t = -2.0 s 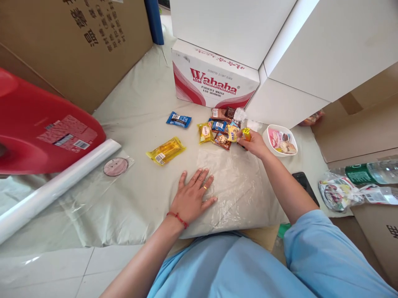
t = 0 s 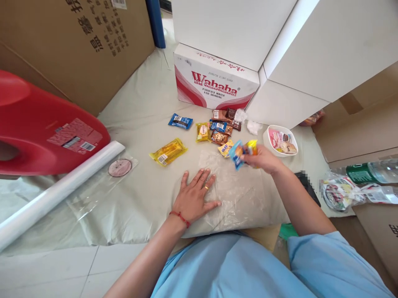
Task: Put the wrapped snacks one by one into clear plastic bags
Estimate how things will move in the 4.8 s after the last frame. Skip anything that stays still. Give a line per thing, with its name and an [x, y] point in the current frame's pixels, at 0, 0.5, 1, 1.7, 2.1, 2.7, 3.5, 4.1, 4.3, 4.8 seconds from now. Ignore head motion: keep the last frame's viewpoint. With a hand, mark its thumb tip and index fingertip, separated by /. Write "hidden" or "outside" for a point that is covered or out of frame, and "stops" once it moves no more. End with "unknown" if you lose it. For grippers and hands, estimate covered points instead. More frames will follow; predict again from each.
thin yellow snack stick: [251, 147] [268, 179] [241, 198] [219, 190] [226, 185] [225, 190] [230, 189] stops
light blue snack packet: [238, 154] [257, 182] [229, 188] [223, 190] [227, 192] [227, 190] [229, 188] stops
clear plastic wrap: [229, 189] [229, 189] [229, 189] [229, 189] [229, 189] [229, 189] [234, 201] [233, 193] [231, 185] [229, 178]
right hand: [239, 159]/[241, 158] [258, 182]/[261, 183] [238, 205]/[232, 188] [228, 195]/[221, 186] [233, 192]/[228, 181] [235, 193]/[228, 184] [251, 219]/[244, 217] [258, 203]/[248, 201] [254, 187]/[247, 185] [248, 163]/[243, 162]

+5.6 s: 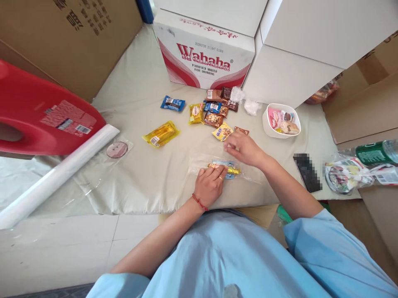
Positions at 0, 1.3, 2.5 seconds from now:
thin yellow snack stick: [225, 169] [219, 162] [215, 157]
light blue snack packet: [224, 169] [223, 163] [220, 156]
clear plastic wrap: [224, 166] [227, 163] [218, 156]
left hand: [222, 176]/[229, 170] [220, 174]/[223, 161] [196, 182]/[204, 182]
right hand: [225, 150]/[224, 151] [241, 166]/[235, 161] [207, 174]/[207, 159]

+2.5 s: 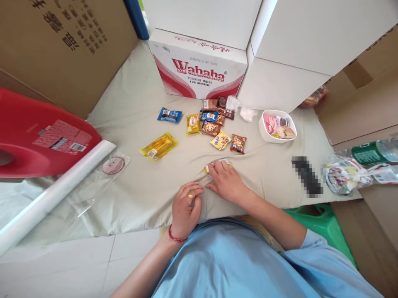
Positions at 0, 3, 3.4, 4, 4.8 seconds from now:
light blue snack packet: [219, 165] [271, 116] stops
clear plastic wrap: [248, 114] [245, 114] [244, 108] [247, 154] [219, 182]
right hand: [208, 184]/[207, 169] [248, 116]/[247, 112] [248, 118]/[253, 119] [254, 165]/[256, 163] [230, 177]/[231, 177]

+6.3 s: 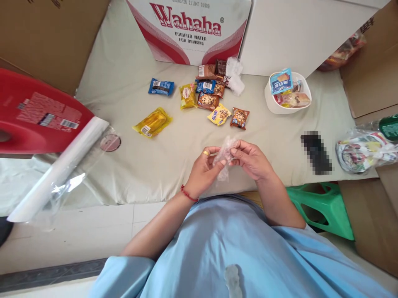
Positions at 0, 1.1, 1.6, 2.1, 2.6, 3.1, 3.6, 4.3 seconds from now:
clear plastic wrap: [224, 158] [228, 155] [224, 159] [215, 161] [209, 149] [204, 151] [204, 151] [217, 156]
left hand: [225, 161]/[218, 153] [199, 148]/[192, 150] [196, 146]/[195, 144] unknown
right hand: [232, 148]/[233, 151] [257, 144]/[258, 145] [254, 141]/[255, 144] [236, 160]/[236, 150] [249, 143]/[249, 146] [214, 167]/[207, 160] [201, 183]/[193, 172] [238, 179]/[228, 172]

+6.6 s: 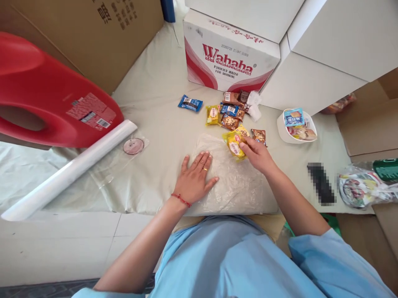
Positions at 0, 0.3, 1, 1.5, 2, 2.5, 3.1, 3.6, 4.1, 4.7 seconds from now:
clear plastic wrap: [231, 176] [231, 176] [231, 176] [231, 176] [233, 167] [228, 162] [222, 163] [228, 171] [237, 171] [229, 171]
long yellow snack packet: [234, 144] [226, 166] [230, 169] [229, 171] [229, 171] [229, 171] [225, 169] [225, 168] [231, 166] [227, 169]
left hand: [217, 177]/[213, 156] [212, 172]/[210, 154] [200, 176]/[204, 163] [192, 197]/[204, 180] [199, 168]/[197, 174] [184, 160]/[180, 154] [215, 174]/[223, 169] [202, 149]/[194, 143] [227, 173]/[229, 168] [225, 186]/[232, 168]
right hand: [237, 146]/[233, 144] [229, 177]/[223, 165] [239, 192]/[235, 178] [252, 199]/[245, 198] [250, 169]/[248, 172] [246, 151]/[245, 145] [229, 163]/[223, 161] [218, 180]/[212, 178] [225, 183]/[217, 181] [242, 174]/[243, 177]

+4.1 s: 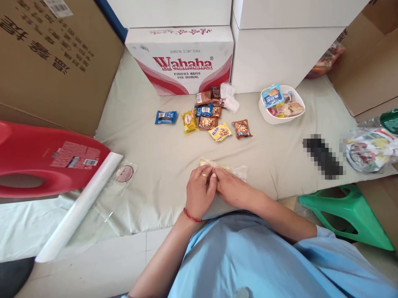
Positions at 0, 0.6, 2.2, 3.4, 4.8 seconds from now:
clear plastic wrap: [221, 171] [214, 173] hidden [288, 95] [288, 95]
long yellow snack packet: [213, 167] [212, 171] hidden [288, 95] [288, 95]
clear plastic wrap: [231, 104] [231, 104] [231, 104] [229, 102] [217, 143]
left hand: [212, 175]/[215, 169] [217, 187]/[217, 169] [193, 194]/[196, 190] [192, 196]/[197, 191] [217, 155]/[217, 154]
right hand: [213, 186]/[205, 185] [227, 173]/[229, 175] unknown

